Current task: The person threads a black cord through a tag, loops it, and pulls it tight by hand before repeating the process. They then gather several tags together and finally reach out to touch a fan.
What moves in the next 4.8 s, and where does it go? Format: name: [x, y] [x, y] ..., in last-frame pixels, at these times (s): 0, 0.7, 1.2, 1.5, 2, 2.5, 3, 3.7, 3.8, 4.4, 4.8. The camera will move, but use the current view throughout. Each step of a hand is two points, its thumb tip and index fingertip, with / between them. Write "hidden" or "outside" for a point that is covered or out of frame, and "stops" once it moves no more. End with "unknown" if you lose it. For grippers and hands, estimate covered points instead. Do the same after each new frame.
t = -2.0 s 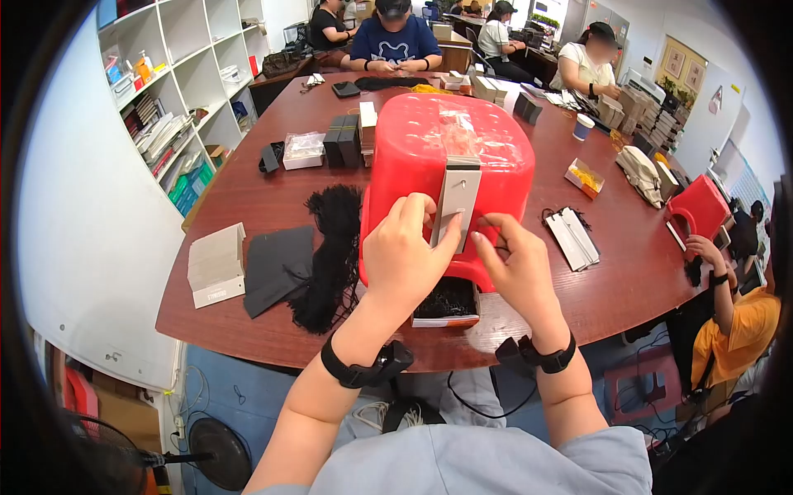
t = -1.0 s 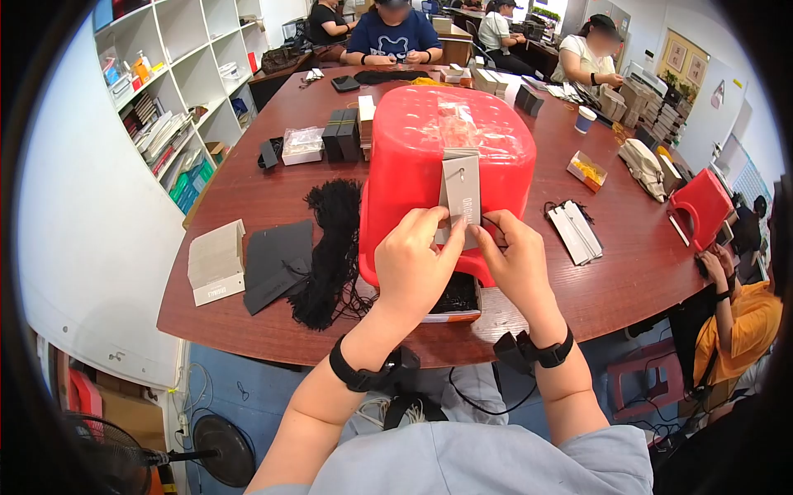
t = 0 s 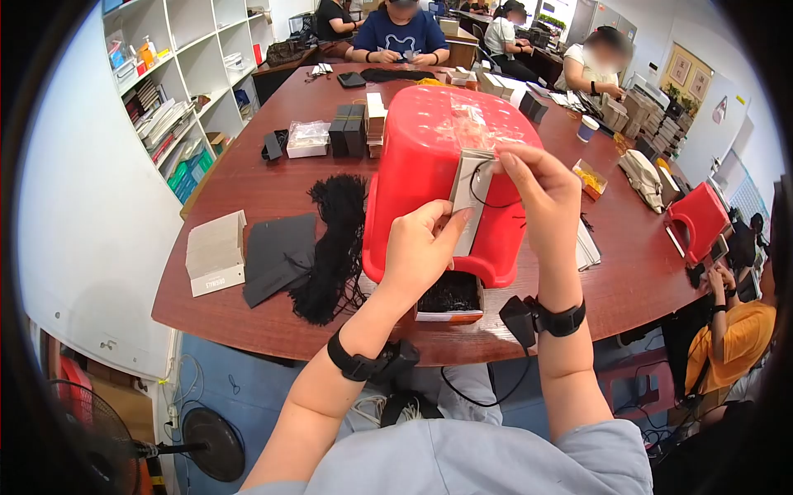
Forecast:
grey paper hang tag set: [468, 202] [471, 251] [463, 288] [467, 300] [469, 323] [503, 293] [568, 237] [562, 242] stops
black cord loop: [478, 187] [483, 208] [533, 228] [481, 274] [532, 254] [505, 242] hidden hidden hidden hidden hidden
black cord loop: hidden hidden hidden hidden hidden hidden hidden [377, 298] [379, 297] [464, 339] [470, 321]
left hand: [467, 213]/[463, 223] [454, 264]/[457, 245] [445, 301]/[452, 280] [454, 313]/[459, 295] [451, 337]/[456, 316] [493, 299]/[491, 282] [455, 325]/[455, 313] [364, 296]/[364, 289] [364, 293]/[363, 288] [456, 384]/[459, 378] [448, 343]/[447, 327]
right hand: [507, 161]/[497, 152] [487, 185]/[470, 193] [602, 189]/[595, 190] [517, 276]/[511, 223] [590, 209]/[593, 196] [531, 289]/[518, 287] [575, 246]/[582, 258] [556, 269]/[561, 268] [558, 271]/[560, 270] [488, 293]/[475, 307] [478, 284]/[462, 295]

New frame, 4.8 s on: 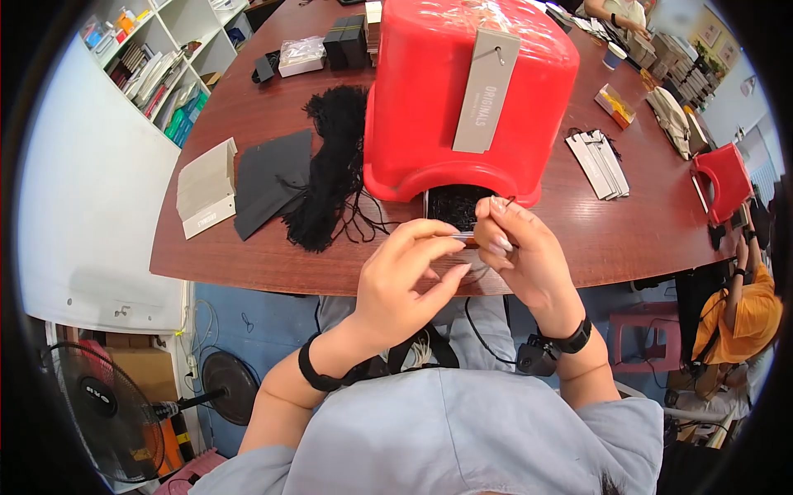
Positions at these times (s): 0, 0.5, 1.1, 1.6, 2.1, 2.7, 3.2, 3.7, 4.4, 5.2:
black cord loop: [489, 247] [490, 243] [475, 247] [444, 246] [435, 225] [467, 236] [469, 238] [481, 234] [497, 239] [483, 230]
small black safety pin: hidden hidden hidden hidden hidden [500, 192] [497, 196] [493, 209] [489, 220] [487, 219]
left hand: [462, 274]/[462, 254] [473, 252]/[478, 235] [472, 242]/[481, 243] [440, 208]/[453, 202] [438, 212]/[445, 202] [473, 234]/[477, 230] [478, 230]/[485, 225] [473, 230]/[479, 227] [480, 253]/[486, 241] [473, 238]/[479, 228]
right hand: [500, 201]/[480, 214] [496, 198]/[464, 201] [461, 255]/[463, 276] [437, 280]/[430, 279] [476, 218]/[478, 214] [509, 193]/[506, 188] [502, 209]/[507, 196] [498, 215]/[496, 203] [501, 214]/[489, 206] [498, 220]/[489, 211]

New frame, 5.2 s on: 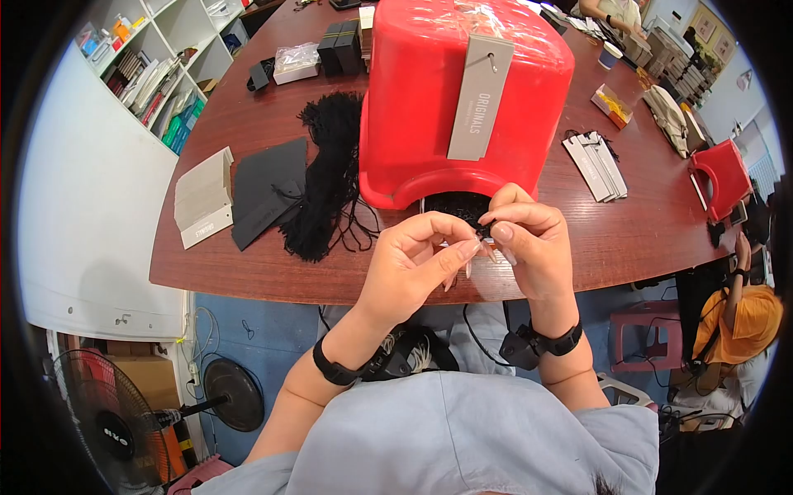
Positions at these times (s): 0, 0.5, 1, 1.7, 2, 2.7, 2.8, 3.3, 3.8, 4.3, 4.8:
black cord loop: [478, 240] [478, 239] [479, 240] [455, 242] [473, 219] [476, 233] [474, 236] [445, 247] [470, 230] [487, 235] [479, 241]
left hand: [467, 248]/[474, 238] [465, 242]/[472, 235] [467, 250]/[474, 242] [459, 252]/[462, 204] [440, 244]/[459, 208] [469, 236]/[476, 234] [466, 236]/[473, 237] [466, 247]/[468, 238] [457, 234]/[468, 223] [462, 238]/[472, 220] [465, 239]/[473, 216]
right hand: [493, 230]/[484, 221] [490, 235]/[485, 221] [490, 236]/[480, 222] [528, 204]/[518, 212] [481, 227]/[487, 220] [498, 227]/[482, 215] [496, 228]/[482, 209] [483, 234]/[487, 213] [484, 237]/[484, 223] [498, 233]/[479, 228] [486, 235]/[475, 227]

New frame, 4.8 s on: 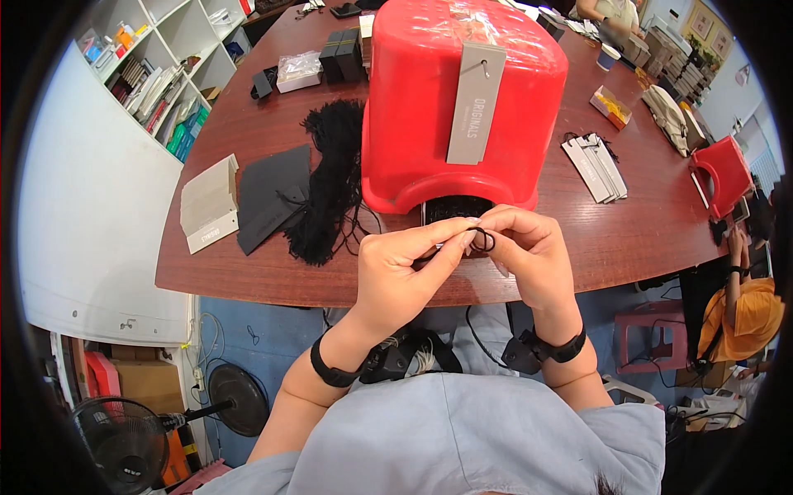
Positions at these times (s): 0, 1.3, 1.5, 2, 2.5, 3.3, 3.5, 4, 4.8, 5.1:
grey paper hang tag set: [476, 105] [476, 105] [476, 94] [463, 105] [471, 123] [471, 180] [467, 211] [476, 248] [589, 183] [605, 150]
black cord loop: [477, 241] [501, 204] [504, 208] [509, 160] [502, 97] [522, 128] [544, 140] [540, 182] hidden hidden
left hand: [463, 240]/[470, 218] [501, 131]/[456, 120] [488, 120]/[448, 111] [471, 133]/[436, 133] [478, 117]/[483, 108] [459, 190]/[471, 170] [463, 213]/[478, 196] [471, 242]/[488, 227] [530, 222]/[527, 190] [429, 247]/[432, 232]
right hand: [484, 236]/[473, 228] [517, 198]/[506, 235] [520, 204]/[514, 239] [546, 168]/[525, 203] [532, 114]/[512, 135] [570, 79]/[547, 87] [643, 126]/[638, 108] [592, 154]/[591, 125] [588, 220]/[573, 233] [622, 160]/[614, 169]

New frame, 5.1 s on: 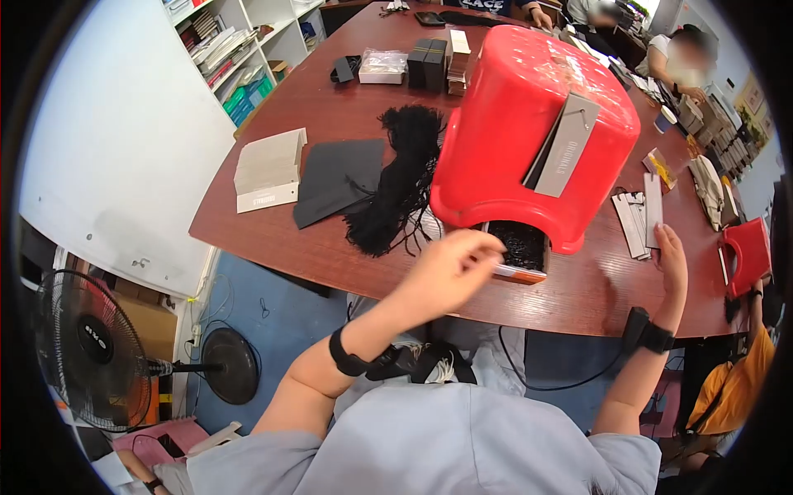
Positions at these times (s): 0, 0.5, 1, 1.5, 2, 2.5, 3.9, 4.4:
grey paper hang tag set: [653, 210] [637, 223] stops
black cord loop: hidden [454, 250] [487, 292] [513, 291] [521, 283] [514, 287] [493, 274] [508, 276]
left hand: [494, 262]/[499, 249] [452, 249]/[451, 240] [504, 344]/[505, 335] [508, 283]/[516, 282] [504, 266]/[513, 266] [510, 273]/[517, 271] [504, 242]/[508, 240] [517, 248]/[518, 244]
right hand: [663, 222]/[654, 230] [635, 247]/[631, 247] [516, 292]/[490, 308] [509, 293]/[495, 305] [522, 280]/[505, 293] [511, 284]/[496, 296] [523, 255]/[527, 247] [537, 238]/[537, 231]

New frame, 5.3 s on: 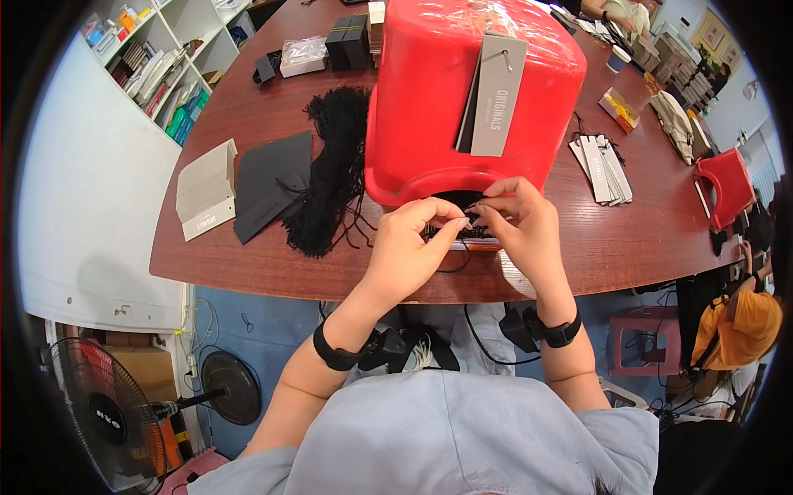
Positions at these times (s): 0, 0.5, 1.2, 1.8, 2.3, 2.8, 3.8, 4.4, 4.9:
small black safety pin: [472, 208] [474, 213] [480, 211] [478, 210] [476, 209] [473, 216] [472, 212] [474, 220] [476, 231]
left hand: [459, 224]/[460, 217] [464, 222]/[462, 214] [461, 225]/[462, 218] [453, 225]/[453, 219] [459, 226]/[459, 220] [461, 228]/[459, 221] [462, 225]/[461, 217] [462, 232]/[465, 223] [466, 240]/[470, 232]
right hand: [486, 207]/[489, 195] [484, 211]/[501, 204] [488, 211]/[489, 206] [479, 229]/[482, 220] [489, 207]/[486, 198] [490, 214]/[492, 199] [483, 220]/[492, 210] [489, 221]/[486, 201] [488, 232]/[481, 229]

